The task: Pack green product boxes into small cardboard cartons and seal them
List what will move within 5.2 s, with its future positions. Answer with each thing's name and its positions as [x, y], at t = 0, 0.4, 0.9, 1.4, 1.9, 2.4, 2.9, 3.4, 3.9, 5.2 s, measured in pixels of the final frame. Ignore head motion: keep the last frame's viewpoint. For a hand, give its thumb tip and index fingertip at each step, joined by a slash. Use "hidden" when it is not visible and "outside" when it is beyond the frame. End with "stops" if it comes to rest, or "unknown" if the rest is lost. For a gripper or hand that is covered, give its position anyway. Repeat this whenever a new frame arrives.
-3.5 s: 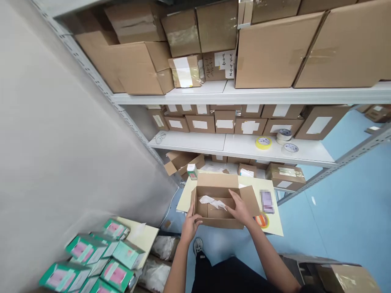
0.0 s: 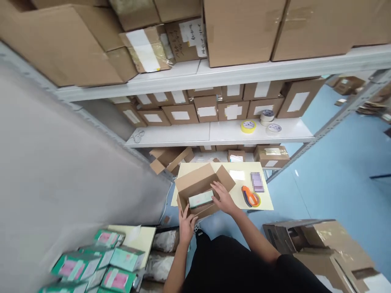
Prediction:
small cardboard carton: [200, 192] [189, 230] outside outside outside outside outside outside [180, 245] [196, 182]
green product box: [201, 199] [186, 239] outside outside outside outside outside outside [191, 246] [199, 180]
crumpled sheet of white packing paper: hidden hidden hidden hidden hidden outside outside outside [169, 284] [176, 182]
right hand: [214, 196]/[210, 184] [198, 217]/[191, 209] outside outside outside outside outside outside [202, 244]/[194, 231] [216, 192]/[219, 180]

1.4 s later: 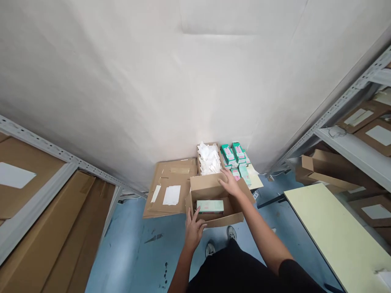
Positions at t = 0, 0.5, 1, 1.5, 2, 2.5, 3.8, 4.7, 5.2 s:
small cardboard carton: [215, 203] [222, 193] [221, 194] [220, 197] [243, 204] [326, 223] [361, 212] [361, 215] [365, 215]
green product box: [210, 207] [216, 194] [215, 195] [214, 202] [266, 216] [334, 236] [363, 216] [363, 216] hidden
crumpled sheet of white packing paper: hidden hidden [209, 157] [217, 184] [242, 210] [354, 237] outside stops
left hand: [203, 224]/[205, 226] [209, 213]/[211, 215] [209, 213]/[210, 214] [210, 217]/[212, 219] [231, 223]/[232, 224] [297, 230]/[296, 231] [320, 187]/[315, 184] [319, 203]/[329, 202] [335, 198]/[333, 190]
right hand: [220, 180]/[219, 170] [211, 168]/[206, 159] [211, 161]/[207, 160] [224, 191]/[219, 185] [246, 214]/[245, 200] [344, 249]/[347, 235] [390, 253]/outside [389, 248]/[373, 244] [382, 249]/[388, 262]

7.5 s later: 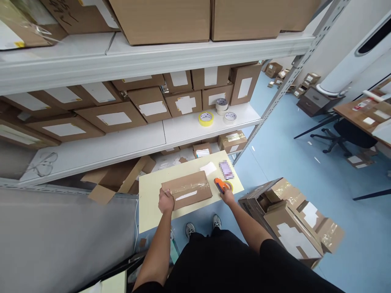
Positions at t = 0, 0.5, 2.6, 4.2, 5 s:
orange and blue tape dispenser: [223, 184] [223, 179] [201, 191] [191, 187] [188, 188]
left hand: [167, 190]/[163, 188] [167, 191]/[162, 189] [196, 182]/[195, 187] [152, 196]/[155, 201] unknown

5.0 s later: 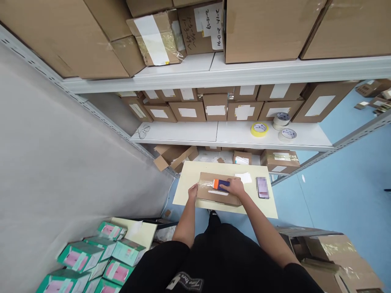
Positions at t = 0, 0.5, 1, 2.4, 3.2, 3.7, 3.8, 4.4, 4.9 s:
small cardboard carton: [218, 190] [218, 190] [219, 189] [183, 185] [204, 182] [185, 178] [183, 178] [197, 187] [220, 193]
orange and blue tape dispenser: [221, 185] [219, 185] [230, 187] [177, 180] [236, 194] [196, 179] [189, 176] [192, 185] [246, 208]
right hand: [220, 185]/[227, 184] [218, 185]/[226, 184] [228, 187]/[237, 187] [179, 179]/[187, 176] [238, 196]/[244, 194] [198, 180]/[204, 179] [191, 178]/[196, 177] [194, 186]/[197, 183] [247, 209]/[249, 207]

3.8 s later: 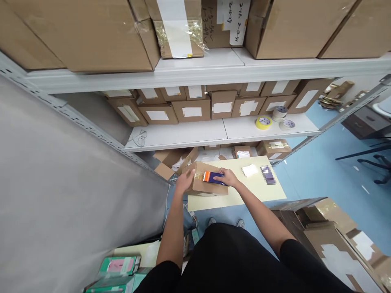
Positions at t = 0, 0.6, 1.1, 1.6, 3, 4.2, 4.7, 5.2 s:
small cardboard carton: [206, 180] [218, 186] [241, 188] [230, 183] [218, 178] [217, 178] [222, 173] [222, 175]
orange and blue tape dispenser: [213, 177] [217, 185] [273, 194] [269, 190] [252, 177] [254, 186] stops
left hand: [192, 171]/[189, 170] [203, 180]/[200, 178] [225, 181]/[222, 178] [213, 178]/[212, 177] [206, 171]/[206, 174] [205, 171]/[205, 174] [208, 181]/[204, 174] [213, 180]/[211, 177]
right hand: [214, 178]/[218, 176] [219, 186]/[220, 182] [275, 194]/[275, 192] [271, 189]/[271, 189] [253, 175]/[258, 173] [240, 180]/[239, 176] [241, 176]/[238, 174] unknown

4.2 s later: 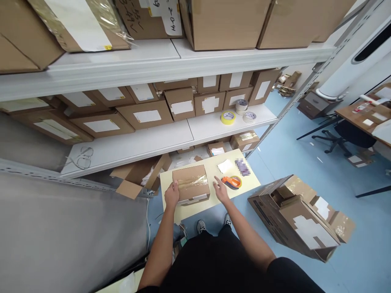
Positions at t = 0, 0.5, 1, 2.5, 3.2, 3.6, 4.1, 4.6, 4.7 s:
small cardboard carton: [191, 184] [194, 178] [196, 180] [196, 174] stops
white label sheet: [225, 166] [225, 166] [225, 166] [224, 164] [231, 161] [240, 157] [236, 161] [207, 167] [204, 165]
left hand: [175, 182]/[177, 183] [180, 192]/[176, 184] [185, 189]/[185, 185] [220, 166]/[217, 164] [228, 164]/[227, 162] [232, 158]/[228, 159] [229, 157]/[229, 161] [214, 171]/[211, 170] [210, 168]/[206, 168]

